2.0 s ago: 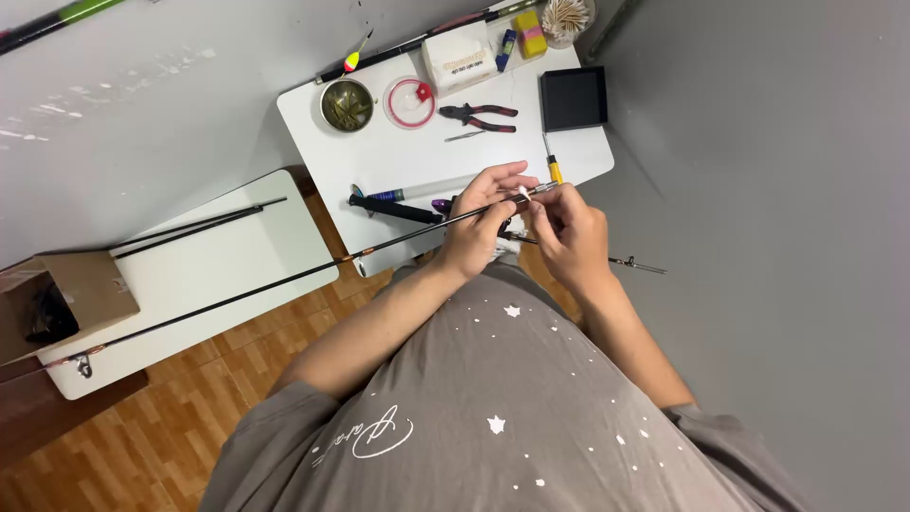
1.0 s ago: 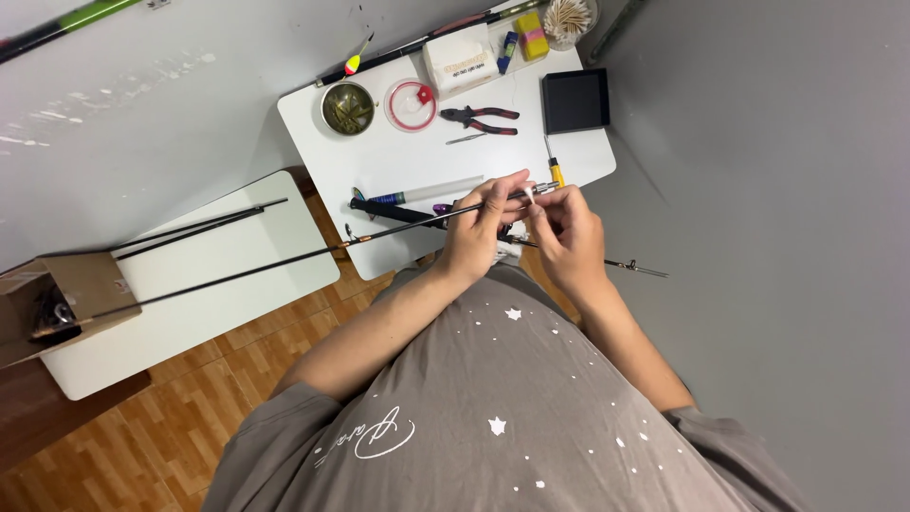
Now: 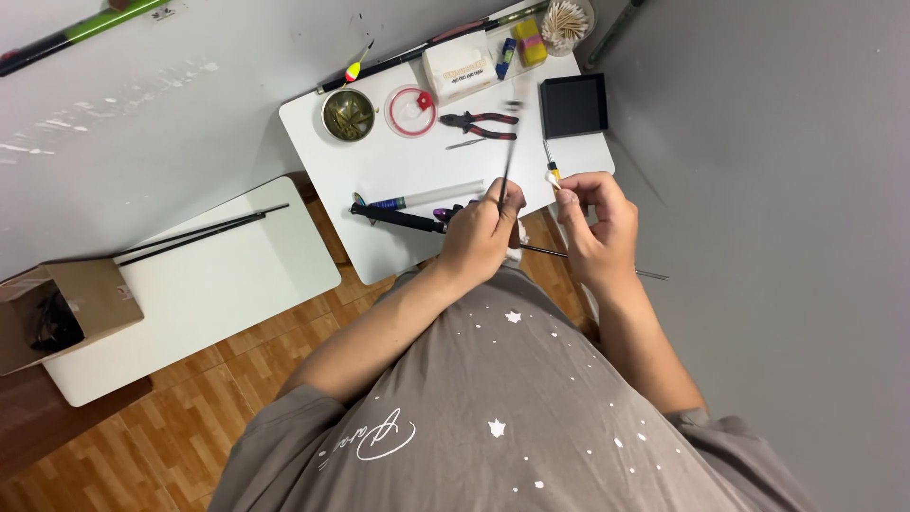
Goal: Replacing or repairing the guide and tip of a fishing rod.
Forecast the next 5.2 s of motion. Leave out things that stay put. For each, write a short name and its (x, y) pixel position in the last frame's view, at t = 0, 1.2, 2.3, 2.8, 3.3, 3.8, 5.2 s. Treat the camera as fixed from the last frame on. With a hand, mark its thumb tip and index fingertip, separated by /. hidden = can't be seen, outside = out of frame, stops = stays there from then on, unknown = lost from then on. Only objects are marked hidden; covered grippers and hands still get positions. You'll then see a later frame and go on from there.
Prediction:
thin black fishing rod tip section: (515, 121) (565, 160) (569, 155) (567, 166) (563, 171) (560, 169) (553, 156)
white-tipped cotton swab: (556, 183) (542, 182) (552, 183) (542, 189) (549, 186) (539, 201) (536, 200)
left hand: (520, 195)/(518, 203) (475, 240)/(481, 249) (474, 247)/(483, 231) (475, 248)/(481, 235) (476, 247)/(475, 244) (471, 240)/(478, 246) (469, 237)/(476, 243)
right hand: (562, 191)/(564, 189) (547, 189)/(553, 185) (559, 188)/(563, 184) (547, 194)/(552, 190) (555, 192)/(558, 191) (546, 205)/(547, 200) (541, 208)/(543, 202)

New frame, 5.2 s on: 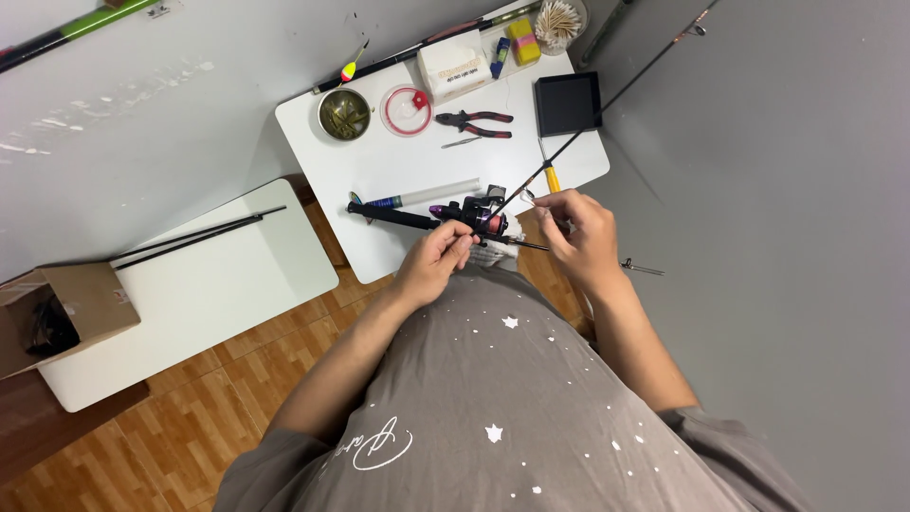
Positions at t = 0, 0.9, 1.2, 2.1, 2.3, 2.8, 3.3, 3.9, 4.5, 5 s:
thin black fishing rod tip section: (552, 158) (548, 156) (551, 162) (516, 201) (516, 203) (517, 204) (518, 201) (516, 213) (493, 209) (437, 243)
white-tipped cotton swab: (535, 202) (538, 196) (538, 199) (498, 235) (498, 235) (498, 234) (555, 193) (575, 190) (563, 189) (527, 207)
left hand: (469, 239)/(475, 245) (471, 235)/(475, 244) (470, 239)/(474, 248) (486, 230)/(486, 226) (481, 232)/(481, 232) (478, 233)/(479, 233) (465, 233)/(468, 243) (449, 239)/(447, 251) (437, 273)/(447, 278) (510, 229)/(507, 191)
right hand: (540, 211)/(541, 204) (547, 202)/(548, 199) (546, 204)/(544, 198) (506, 237)/(503, 226) (505, 236)/(502, 227) (504, 236)/(503, 230) (560, 197)/(559, 197) (582, 191)/(577, 190) (571, 188)/(567, 190) (537, 210)/(533, 208)

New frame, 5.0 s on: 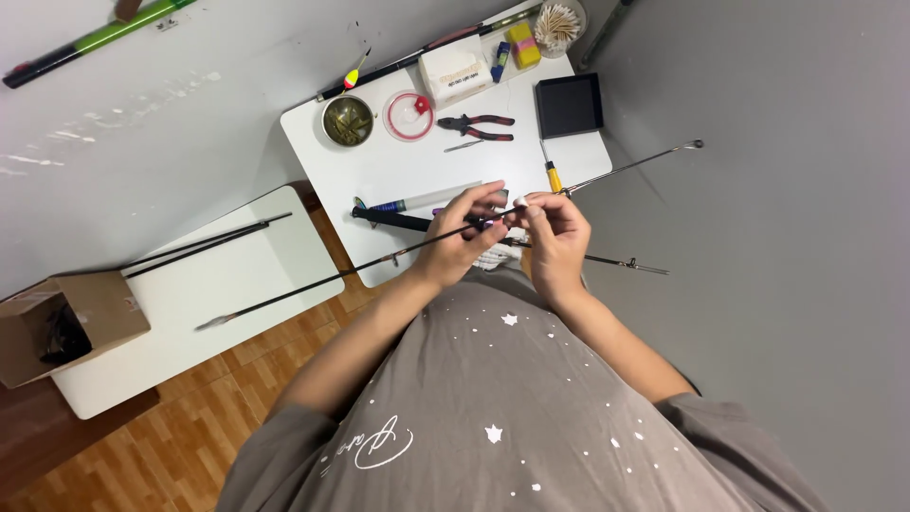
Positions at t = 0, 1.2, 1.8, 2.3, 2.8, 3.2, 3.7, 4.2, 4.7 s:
thin black fishing rod tip section: (434, 240) (407, 267) (405, 272) (404, 274) (406, 279) (409, 280) (412, 282) (405, 275) (404, 268)
white-tipped cotton swab: (523, 203) (542, 190) (543, 189) (540, 189) (537, 192) (536, 191) (523, 200) (527, 195) (536, 192)
left hand: (505, 226)/(502, 188) (488, 210)/(501, 200) (492, 216)/(501, 201) (491, 217)/(501, 202) (493, 220)/(501, 207) (494, 220)/(501, 210) (493, 221)/(500, 212) (489, 216)/(500, 207) (482, 211)/(493, 204)
right hand: (533, 206)/(529, 205) (546, 197)/(546, 195) (546, 198)/(549, 194) (547, 198)/(549, 193) (543, 200)/(544, 196) (544, 198)/(545, 196) (533, 206)/(534, 203) (536, 204)/(538, 200) (543, 200)/(544, 196)

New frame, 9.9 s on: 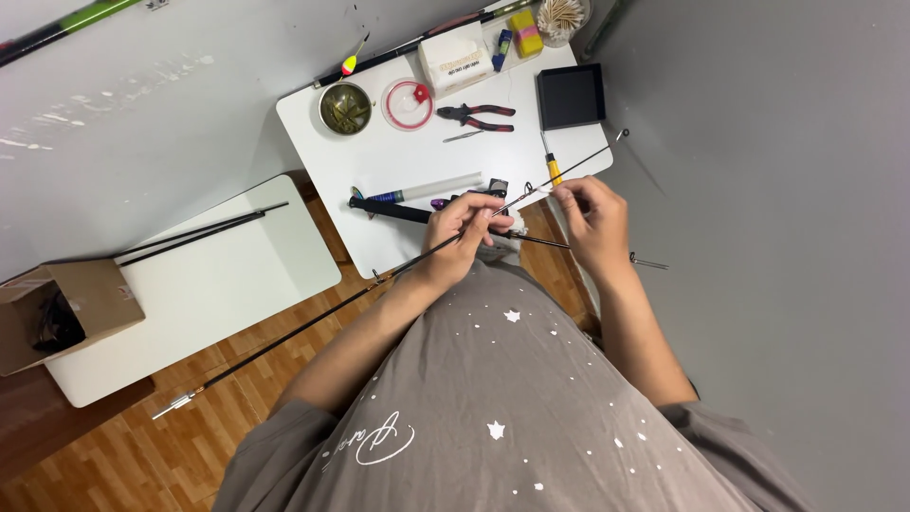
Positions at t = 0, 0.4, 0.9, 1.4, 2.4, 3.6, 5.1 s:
thin black fishing rod tip section: (402, 267) (406, 274) (412, 274) (409, 271) (406, 264) (323, 299) (333, 331)
white-tipped cotton swab: (549, 191) (550, 188) (550, 195) (546, 207) (547, 214) (546, 187) (567, 185)
left hand: (489, 209)/(501, 203) (492, 212)/(506, 208) (501, 219)/(512, 212) (504, 223)/(513, 217) (504, 225)/(516, 223) (495, 214)/(510, 207) (498, 221)/(508, 214)
right hand: (558, 188)/(557, 191) (556, 190)/(559, 187) (558, 194)/(559, 189) (556, 204)/(554, 200) (549, 211)/(551, 209) (550, 186)/(552, 187) (567, 193)/(573, 194)

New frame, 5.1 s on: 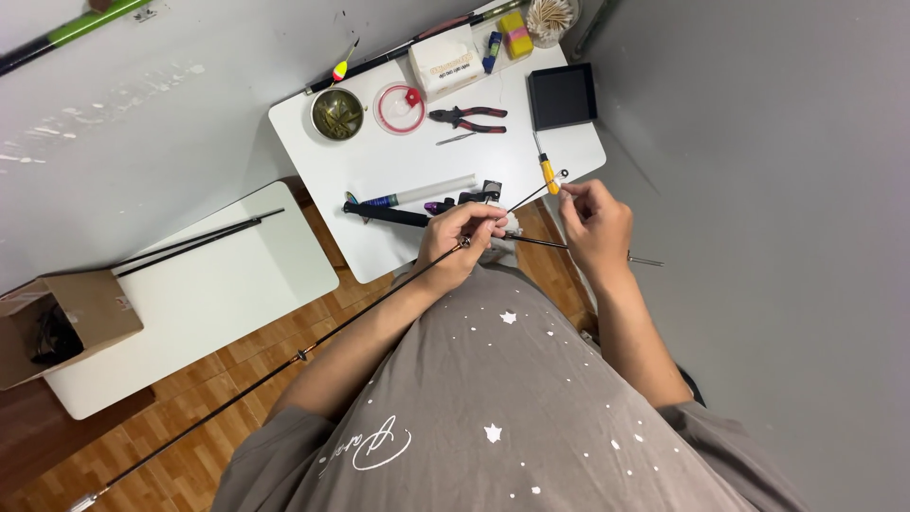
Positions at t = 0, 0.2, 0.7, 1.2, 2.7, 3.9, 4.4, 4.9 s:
thin black fishing rod tip section: (330, 336) (333, 336) (335, 338) (338, 344) (335, 344) (320, 325) (299, 346) (265, 371)
white-tipped cotton swab: (562, 185) (565, 182) (564, 184) (560, 185) (566, 184) (575, 190) (545, 190) (508, 178)
left hand: (493, 222)/(503, 214) (492, 223)/(504, 216) (494, 226)/(504, 218) (494, 229)/(504, 221) (488, 228)/(500, 222) (492, 234)/(503, 228) (455, 233)/(466, 226) (421, 262)/(430, 251)
right hand: (562, 193)/(567, 194) (569, 191)/(573, 191) (568, 191)/(571, 191) (562, 193)/(567, 190) (573, 187)/(573, 188) (576, 188)/(575, 189) (541, 193)/(544, 189) (511, 180)/(502, 174)

